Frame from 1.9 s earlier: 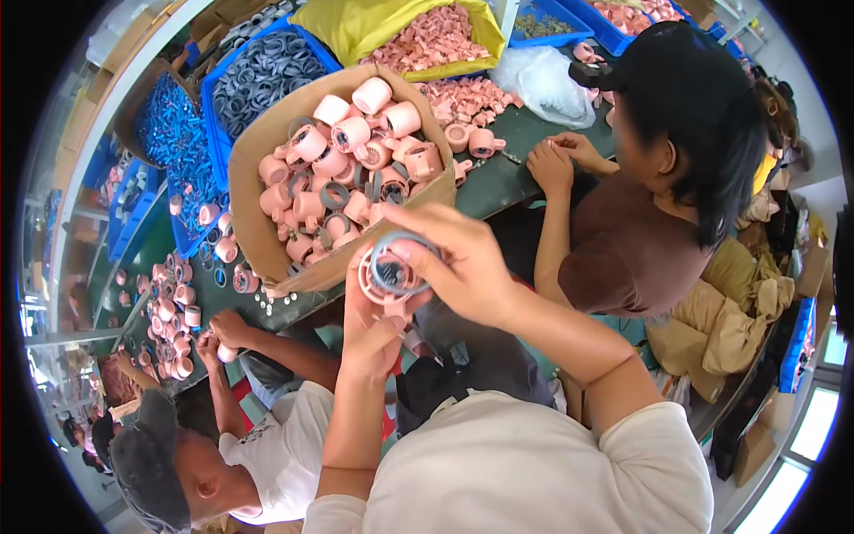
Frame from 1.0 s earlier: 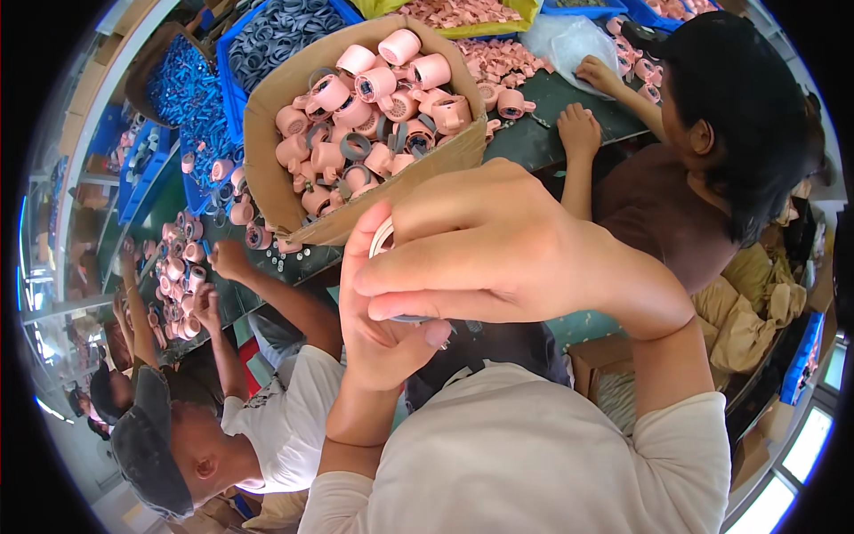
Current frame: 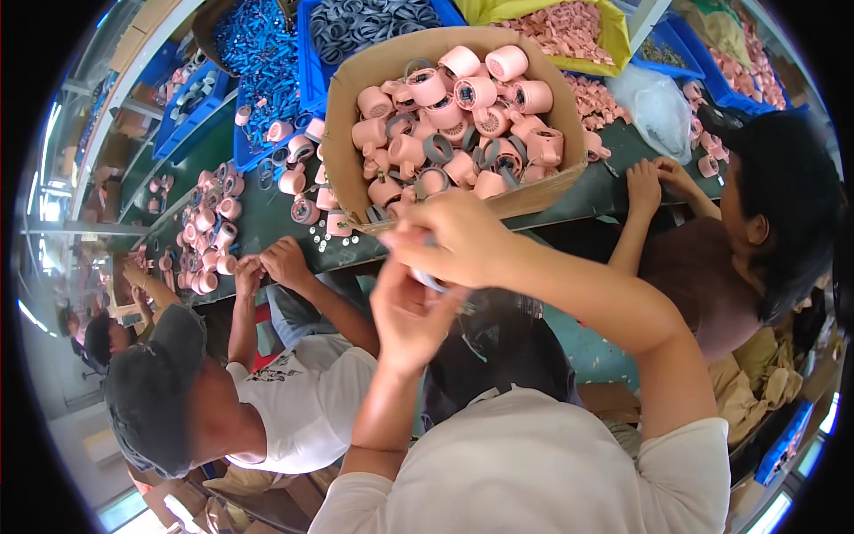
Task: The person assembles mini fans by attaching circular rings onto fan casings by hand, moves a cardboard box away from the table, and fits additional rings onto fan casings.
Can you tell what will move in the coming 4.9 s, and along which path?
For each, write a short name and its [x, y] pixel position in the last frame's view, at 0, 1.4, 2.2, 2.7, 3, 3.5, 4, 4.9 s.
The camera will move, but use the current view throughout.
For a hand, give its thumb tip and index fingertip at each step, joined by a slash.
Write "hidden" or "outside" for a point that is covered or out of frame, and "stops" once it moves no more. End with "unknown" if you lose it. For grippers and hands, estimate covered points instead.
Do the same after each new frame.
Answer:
cardboard box of pink fan casings: [454, 127] [454, 127] [454, 127] [454, 127] [454, 127] [454, 127] [454, 127] [435, 138]
pink fan casing: hidden [395, 123] [519, 249] [534, 292] [536, 287] [545, 291] [493, 283] hidden
gray plastic ring: hidden [608, 214] [540, 267] [562, 350] [565, 348] [583, 355] [495, 280] hidden
left hand: [462, 288]/[424, 231] [400, 160]/[368, 94] [554, 308]/[495, 197] [568, 395]/[514, 218] [565, 397]/[521, 219] [563, 410]/[544, 244] [527, 316]/[488, 240] [288, 168]/[291, 167]
right hand: [388, 240]/[408, 233] [662, 210]/[597, 158] [544, 255]/[554, 198] [548, 355]/[578, 295] [551, 354]/[574, 298] [585, 362]/[584, 331] [470, 267]/[470, 247] [545, 129]/[543, 126]

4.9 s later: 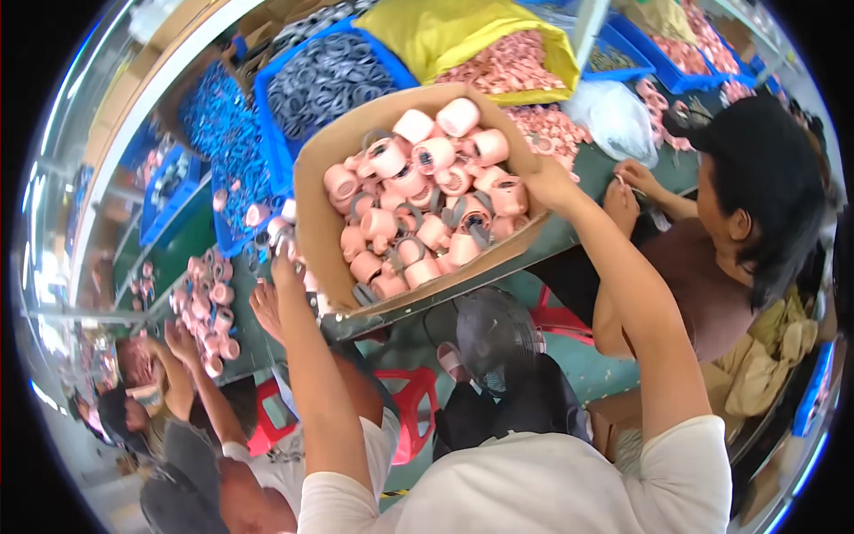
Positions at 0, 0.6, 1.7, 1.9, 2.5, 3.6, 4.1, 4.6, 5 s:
cardboard box of pink fan casings: [419, 200] [435, 213] [506, 384] [504, 374] [590, 433] outside hidden hidden hidden
left hand: [285, 241]/[287, 239] [326, 240]/[322, 249] [405, 408]/[404, 393] [417, 388]/[416, 371] [580, 333]/[595, 327] [543, 388]/[544, 378] [377, 257]/[376, 248] [408, 346]/[399, 334] [384, 272]/[373, 260]
right hand: [523, 174]/[520, 170] [538, 185]/[536, 182] [576, 418]/[579, 403] [553, 417]/[562, 392] [596, 514]/[599, 510] [720, 528]/[728, 526] [491, 259]/[488, 236] [496, 279]/[492, 269] [393, 133]/[407, 116]

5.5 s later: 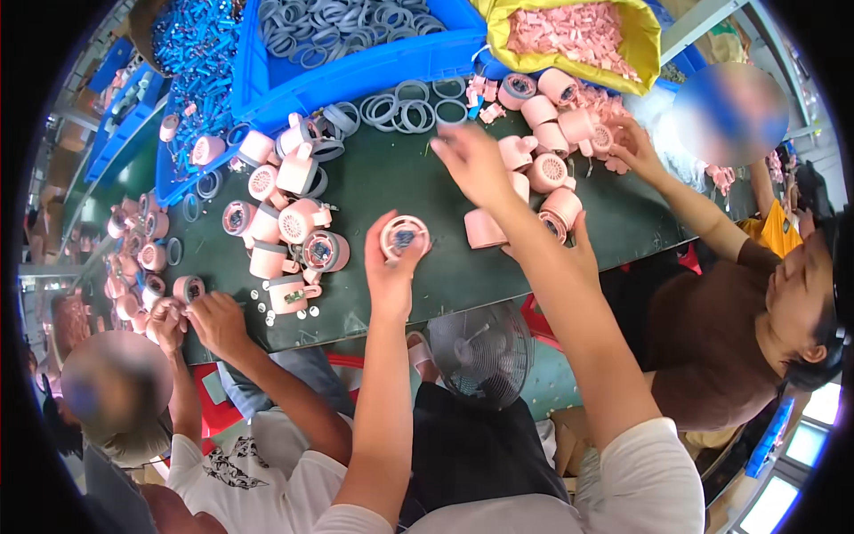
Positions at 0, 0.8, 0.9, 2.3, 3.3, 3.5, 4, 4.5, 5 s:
pink fan casing: [404, 239] [405, 338] [406, 337] [411, 380] [330, 242] stops
gray plastic ring: [451, 112] [486, 293] [484, 295] [420, 381] [346, 247] stops
pink fan casing: hidden [486, 208] [486, 208] [486, 208] [400, 171] [344, 233] [360, 268] [379, 278] [408, 312]
gray plastic ring: hidden hidden hidden hidden hidden hidden [416, 86] [402, 287] [420, 343]
left hand: [428, 250]/[400, 215] [436, 366]/[375, 309] [438, 367]/[377, 308] [415, 413]/[389, 350] [368, 245]/[364, 222] [322, 239]/[348, 213] [357, 278]/[341, 248] [413, 318]/[351, 253] [455, 380]/[360, 278]
right hand: [426, 156]/[432, 142] [531, 270]/[458, 254] [528, 286]/[457, 257] [445, 426]/[407, 422] [395, 187]/[399, 167] [376, 229]/[366, 214] [420, 101]/[418, 100] [407, 273]/[396, 246] [417, 345]/[412, 304]

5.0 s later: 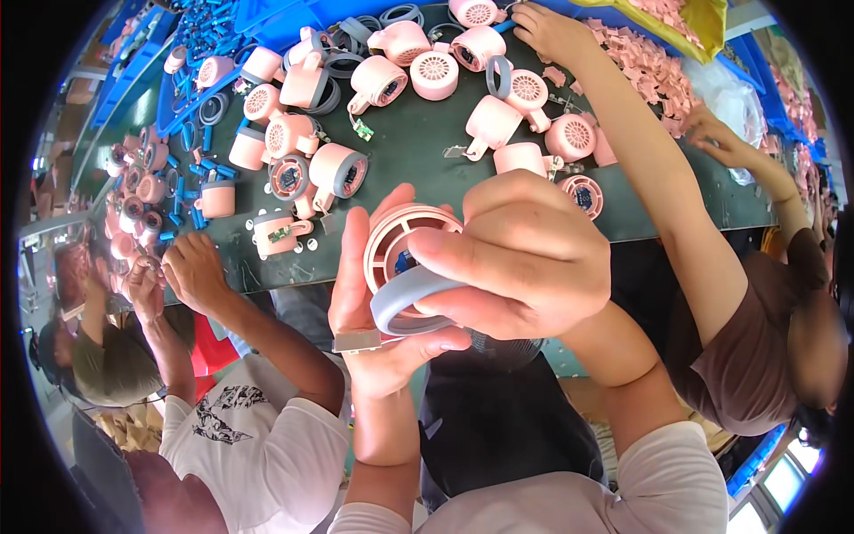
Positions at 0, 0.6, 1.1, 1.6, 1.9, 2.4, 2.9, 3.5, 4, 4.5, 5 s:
pink fan casing: [415, 254] [425, 271] [415, 277] [447, 284] [479, 310] [492, 366] [484, 369] [411, 208] [338, 178] stops
gray plastic ring: [424, 300] [464, 268] [543, 245] [529, 259] [503, 359] [498, 360] [487, 391] [411, 198] [347, 168] stops
pink fan casing: [492, 121] [492, 121] [492, 121] [492, 121] [492, 121] [492, 121] [492, 121] [492, 121] [492, 121] [482, 136] [466, 224]
gray plastic ring: [499, 76] [499, 76] [499, 76] [499, 76] [499, 76] [499, 76] [499, 76] [499, 76] [495, 76] [567, 125] [603, 185]
left hand: [467, 355]/[353, 203] [489, 337]/[338, 226] [488, 347]/[316, 237] [480, 332]/[382, 227] [511, 384]/[430, 244] [531, 409]/[465, 290] [520, 413]/[450, 290] [431, 224]/[387, 185] [463, 171]/[464, 131] [501, 157]/[476, 118] [453, 274]/[416, 198]
right hand: [421, 301]/[417, 241] [487, 249]/[469, 204] [519, 216]/[468, 224] [552, 223]/[516, 202] [482, 349]/[482, 334] [472, 411]/[480, 389] [471, 386]/[466, 368] [420, 156]/[435, 135] [491, 69]/[500, 57] [593, 100]/[559, 73] [583, 151]/[530, 142]

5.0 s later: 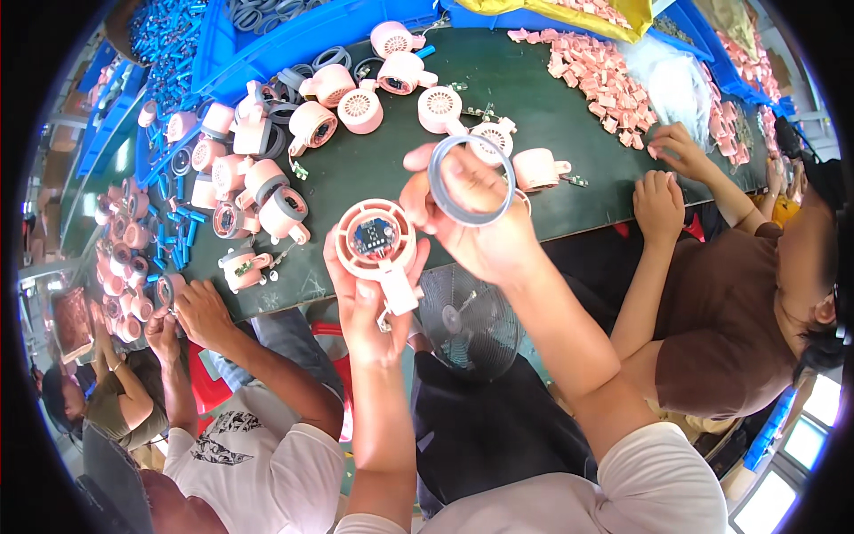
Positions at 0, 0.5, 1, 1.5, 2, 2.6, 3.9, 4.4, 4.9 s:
pink fan casing: [375, 239] [359, 273] [351, 269] [344, 287] [366, 318] [375, 326] [304, 163] stops
gray plastic ring: [471, 180] [469, 213] [391, 263] [374, 314] [374, 347] [389, 343] [303, 161] stops
pink fan casing: [439, 109] [439, 109] [439, 109] [439, 109] [439, 109] [439, 109] [305, 217] [329, 303] [322, 303]
left hand: [361, 283]/[337, 223] [383, 317]/[330, 241] [413, 308]/[312, 257] [398, 333]/[320, 263] [427, 385]/[321, 287] [436, 391]/[324, 304] [285, 221]/[292, 182] [323, 311]/[318, 273] [329, 319]/[312, 281]
right hand: [458, 154]/[412, 157] [454, 189]/[397, 199] [411, 241]/[403, 194] [390, 318]/[346, 271] [378, 337]/[340, 292] [388, 338]/[355, 296] [331, 177]/[319, 173] [358, 64]/[339, 56] [369, 98]/[352, 73]

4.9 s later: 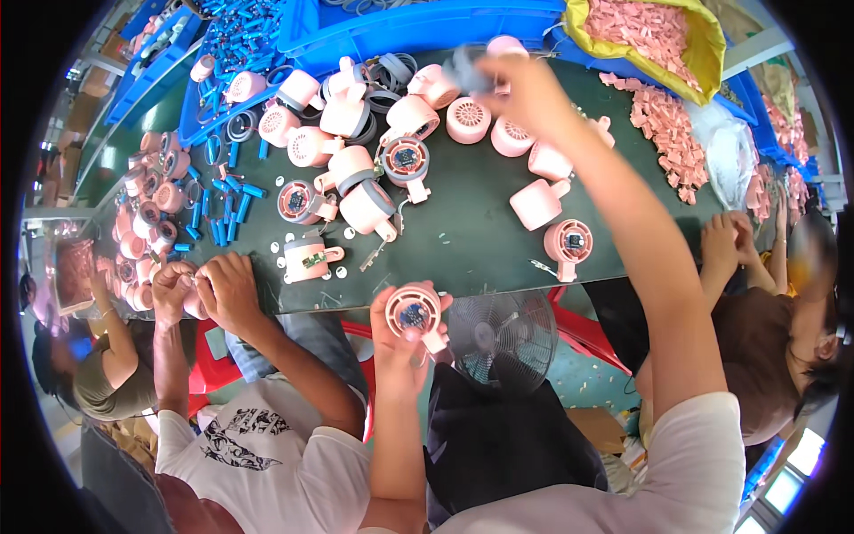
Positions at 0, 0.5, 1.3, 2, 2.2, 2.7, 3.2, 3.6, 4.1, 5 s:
pink fan casing: [414, 312] [429, 306] [460, 335] [490, 352] [490, 356] [495, 355] [471, 309] [368, 207] [361, 204] [361, 204]
gray plastic ring: [470, 71] [468, 203] [561, 271] [505, 366] [511, 370] [513, 376] [475, 312] [380, 200] [370, 193] [370, 193]
gray plastic ring: [466, 65] [467, 197] [493, 177] [493, 177] [493, 177] [493, 177] [493, 177] [494, 162] [634, 181] [553, 309]
gray plastic ring: [463, 75] [465, 206] [479, 196] stops
pink fan casing: [536, 204] [536, 204] [536, 204] [536, 204] [536, 204] [536, 204] [536, 204] [528, 206] [516, 208] [463, 288]
left hand: [417, 329]/[392, 286] [441, 326]/[402, 276] [472, 373]/[406, 284] [526, 407]/[448, 295] [515, 409]/[450, 309] [522, 413]/[462, 310] [505, 323]/[478, 272] [399, 224]/[367, 179] [515, 240]/[501, 187] [498, 321]/[442, 257]
right hand: [479, 109]/[468, 79] [477, 219]/[459, 179] [606, 254]/[509, 237] [523, 392]/[485, 393] [524, 403]/[490, 408] [522, 403]/[506, 410] [442, 271]/[453, 280] [483, 173]/[494, 165] [657, 174]/[634, 166] [547, 333]/[527, 260]

